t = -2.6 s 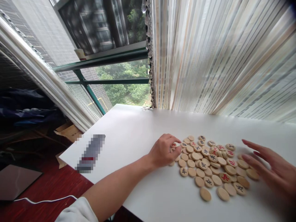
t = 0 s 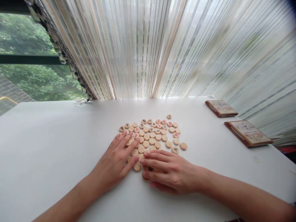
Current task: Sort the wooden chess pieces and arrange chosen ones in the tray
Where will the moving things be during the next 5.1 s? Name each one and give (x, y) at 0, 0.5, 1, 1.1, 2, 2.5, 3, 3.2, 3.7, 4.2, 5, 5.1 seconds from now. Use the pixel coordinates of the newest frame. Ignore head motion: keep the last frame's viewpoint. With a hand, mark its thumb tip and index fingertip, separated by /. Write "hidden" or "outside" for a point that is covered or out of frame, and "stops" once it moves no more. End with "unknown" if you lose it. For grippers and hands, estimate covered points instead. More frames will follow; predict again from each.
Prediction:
left hand: (136, 157)/(140, 140) (134, 155)/(138, 139) (133, 155)/(136, 140) (133, 155)/(136, 140) (131, 152)/(133, 135) (136, 159)/(138, 138) (140, 162)/(140, 139) (135, 155)/(133, 134) (130, 137)/(125, 122) (137, 132)/(134, 120) (145, 186)/(137, 141) (149, 179)/(138, 138)
right hand: (152, 182)/(142, 172) (160, 151)/(153, 148) (157, 162)/(153, 160) (156, 165)/(152, 163) (157, 160)/(152, 148) (153, 159)/(150, 136) (152, 168)/(146, 142) (158, 150)/(157, 127) (166, 126)/(165, 114) (165, 126)/(160, 116) (159, 176)/(149, 134) (158, 169)/(152, 130)

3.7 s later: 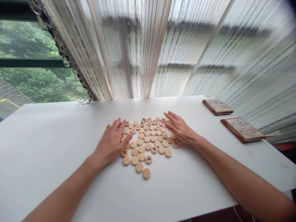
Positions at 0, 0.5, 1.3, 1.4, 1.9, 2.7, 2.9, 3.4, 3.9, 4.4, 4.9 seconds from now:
pile of round wooden chess pieces: (146, 141) (149, 141) (146, 142) (146, 141) (147, 135) (146, 135) (146, 135) (150, 136) (151, 136) (147, 135) (147, 129)
left hand: (130, 135)/(125, 121) (137, 130)/(134, 119) (146, 180)/(137, 138) (149, 173)/(138, 135) (153, 162)/(141, 128) (152, 157)/(142, 131) (153, 159)/(142, 130) (141, 139)/(135, 124) (142, 125)/(139, 115) (153, 159)/(141, 129) (153, 148)/(142, 123)
right hand: (165, 124)/(163, 113) (164, 124)/(159, 114) (158, 170)/(149, 132) (158, 164)/(152, 128) (153, 165)/(148, 130) (153, 157)/(150, 131) (154, 160)/(151, 129) (159, 130)/(158, 113) (156, 128)/(154, 114) (156, 161)/(152, 126) (154, 152)/(151, 121)

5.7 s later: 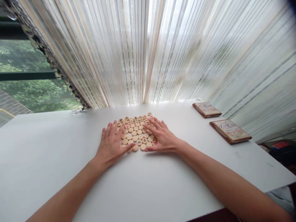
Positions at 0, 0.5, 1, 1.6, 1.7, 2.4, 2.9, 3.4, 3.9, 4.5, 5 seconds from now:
printed brown box lid: (230, 131) (230, 131) (230, 131) (230, 131) (230, 131) (230, 131) (230, 131) (230, 131) (230, 131) (211, 138) (149, 175)
left hand: (134, 142)/(124, 124) (125, 134)/(116, 123) (125, 134)/(118, 124) (125, 134)/(117, 123) (125, 134)/(117, 122) (126, 153)/(116, 122) (132, 154)/(123, 122) (139, 149)/(128, 121) (122, 148)/(121, 131) (120, 153)/(123, 144) (118, 158)/(123, 150)
right hand: (144, 150)/(143, 124) (151, 112)/(149, 109) (150, 109)/(148, 108) (151, 108)/(152, 105) (154, 115)/(154, 110) (149, 151)/(148, 120) (146, 152)/(146, 121) (142, 151)/(143, 122) (169, 141)/(172, 121) (204, 143)/(215, 132) (143, 186)/(151, 154)

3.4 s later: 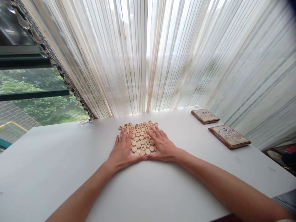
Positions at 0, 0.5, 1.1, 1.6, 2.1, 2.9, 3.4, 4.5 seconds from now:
printed brown box lid: (229, 136) (229, 136) (212, 144) (153, 178) (151, 180) (229, 155) (232, 142) (231, 141)
white cardboard tray: hidden hidden hidden hidden hidden (152, 188) (152, 187) (144, 189)
left hand: (144, 156)/(132, 129) (127, 156)/(126, 140) (126, 161)/(128, 151) (124, 165)/(129, 157) (123, 163)/(127, 158) (139, 181)/(141, 171) (137, 177)/(140, 170) (134, 169)/(136, 170)
right hand: (146, 158)/(146, 130) (171, 148)/(173, 129) (206, 149)/(216, 138) (148, 192)/(154, 161) (146, 199)/(150, 160) (248, 152)/(231, 148) (231, 142)/(244, 133) (219, 137)/(235, 129)

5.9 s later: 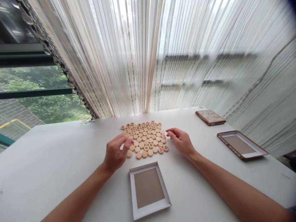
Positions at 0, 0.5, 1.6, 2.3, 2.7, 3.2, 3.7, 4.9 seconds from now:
wooden chess piece with red character: hidden hidden (160, 125) (155, 126) (141, 147) (144, 158) (144, 161) (144, 158)
left hand: (128, 143)/(132, 149) (122, 141)/(114, 153) (124, 136)/(118, 146) (126, 138)/(124, 134) (142, 149)/(143, 146) (144, 160)/(146, 155) (144, 163)/(146, 160) (145, 164)/(145, 156)
right hand: (169, 132)/(166, 133) (168, 131)/(167, 131) (159, 125)/(159, 124) (154, 126)/(156, 124) (140, 152)/(138, 146) (144, 160)/(143, 155) (143, 163)/(144, 158) (142, 166)/(145, 158)

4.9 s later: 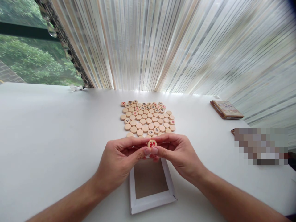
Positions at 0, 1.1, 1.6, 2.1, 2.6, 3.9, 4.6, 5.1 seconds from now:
left hand: (153, 152)/(154, 142) (153, 150)/(153, 139) (153, 153)/(157, 145) (152, 152)/(156, 142) (147, 149)/(152, 142) (149, 150)/(154, 143) (153, 157)/(155, 143) (154, 158)/(160, 149)
right hand: (150, 155)/(152, 144) (152, 151)/(150, 137) (151, 156)/(155, 145) (152, 152)/(153, 142) (153, 151)/(153, 140) (154, 146)/(150, 146) (157, 144)/(154, 152) (149, 162)/(156, 156)

